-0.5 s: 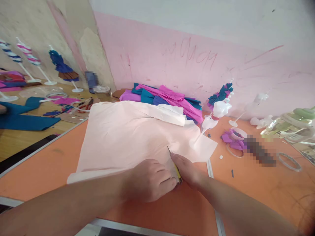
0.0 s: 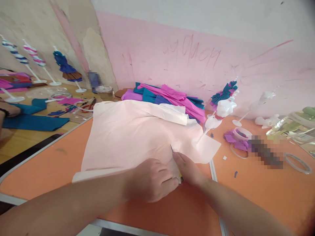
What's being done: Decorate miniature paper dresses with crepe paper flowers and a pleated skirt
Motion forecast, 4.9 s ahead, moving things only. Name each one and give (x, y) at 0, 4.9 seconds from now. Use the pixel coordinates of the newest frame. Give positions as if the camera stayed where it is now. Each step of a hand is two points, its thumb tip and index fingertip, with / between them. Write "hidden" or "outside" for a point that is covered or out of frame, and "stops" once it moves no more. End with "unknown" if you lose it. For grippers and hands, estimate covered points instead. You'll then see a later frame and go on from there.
pale pink crepe paper sheet: (144, 139) (140, 150)
left hand: (174, 179)/(170, 184) (179, 216)/(171, 218)
right hand: (173, 152)/(174, 164) (172, 147)/(165, 158)

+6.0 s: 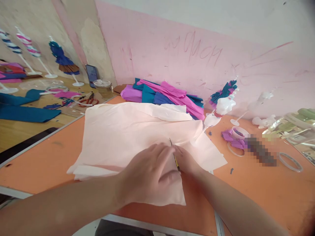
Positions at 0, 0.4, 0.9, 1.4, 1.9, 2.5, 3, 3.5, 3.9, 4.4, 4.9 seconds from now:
pale pink crepe paper sheet: (140, 141) (141, 142) (141, 141) (141, 142) (140, 144) (140, 146) (140, 147) (139, 149) stops
left hand: (176, 175)/(174, 158) (172, 164)/(167, 168) (167, 164)/(161, 171) (166, 165)/(162, 171) (166, 172)/(162, 177) (166, 177)/(160, 180) (167, 181)/(160, 183) (168, 186)/(161, 188) (167, 185)/(160, 187) (167, 190)/(160, 191) (167, 194)/(161, 195)
right hand: (172, 145)/(169, 154) (173, 146)/(171, 156) (173, 145)/(175, 162) (172, 145)/(176, 163) (172, 147)/(174, 162) (172, 145)/(172, 160) (172, 144)/(171, 160) (172, 145)/(170, 158) (171, 144)/(169, 161) (172, 144)/(169, 161) (172, 146)/(172, 162)

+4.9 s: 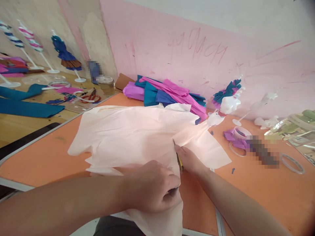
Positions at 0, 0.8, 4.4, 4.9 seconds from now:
pale pink crepe paper sheet: (143, 148) (141, 141) (146, 143) (146, 143)
left hand: (170, 191)/(164, 193) (171, 160)/(170, 150) (169, 160)/(171, 161) (169, 159)/(172, 162)
right hand: (175, 144)/(174, 160) (176, 147)/(176, 161) (176, 146)/(172, 148) (178, 145)/(176, 158)

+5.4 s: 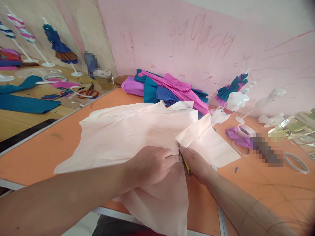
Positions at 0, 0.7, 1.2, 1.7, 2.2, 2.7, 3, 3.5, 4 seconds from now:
pale pink crepe paper sheet: (146, 142) (143, 140) (145, 142) (146, 145) (146, 145) (147, 140) (146, 133) stops
yellow-handled scissors: (184, 159) (185, 160) (185, 161) (185, 158) (186, 155) (186, 142) (189, 151) (183, 160) (182, 161)
left hand: (171, 160)/(173, 163) (169, 159)/(172, 160) (172, 163)/(174, 163) (173, 168)/(176, 169) (173, 166)/(175, 167) (171, 159)/(177, 150) (172, 151)/(171, 145) (167, 147)/(167, 147) (169, 151)/(168, 150)
right hand: (181, 145)/(181, 159) (181, 147)/(181, 161) (182, 149)/(183, 161) (182, 144)/(183, 159) (182, 144)/(185, 162) (186, 140)/(185, 149) (185, 142)/(186, 151) (180, 148)/(181, 160) (179, 148)/(176, 159)

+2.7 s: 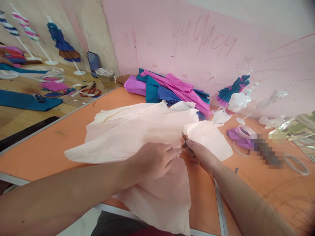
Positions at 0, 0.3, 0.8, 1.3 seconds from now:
pale pink crepe paper sheet: (149, 139) (148, 131) stops
yellow-handled scissors: (187, 142) (190, 150) (184, 159) (183, 160)
left hand: (173, 158)/(179, 149) (173, 150)/(172, 144) (168, 146)/(168, 146) (171, 150)/(169, 149)
right hand: (188, 140)/(186, 148) (187, 141)/(187, 151) (182, 147)/(182, 159) (181, 147)/(177, 158)

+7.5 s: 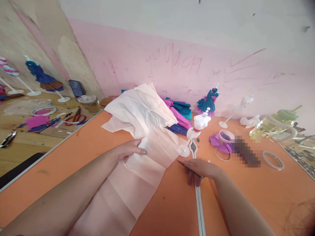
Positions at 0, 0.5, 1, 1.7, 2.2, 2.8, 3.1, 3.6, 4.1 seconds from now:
yellow-handled scissors: (190, 169) (185, 171) (179, 170) (176, 164) (175, 158) (183, 164) (177, 163) (172, 157) (172, 154)
right hand: (184, 160)/(188, 173) (181, 161)/(182, 174) (175, 160)/(177, 173) (175, 157)/(178, 168) (175, 156)/(173, 163) (184, 160)/(180, 169) (177, 159)/(175, 168) (173, 155)/(175, 165) (173, 154)/(173, 162)

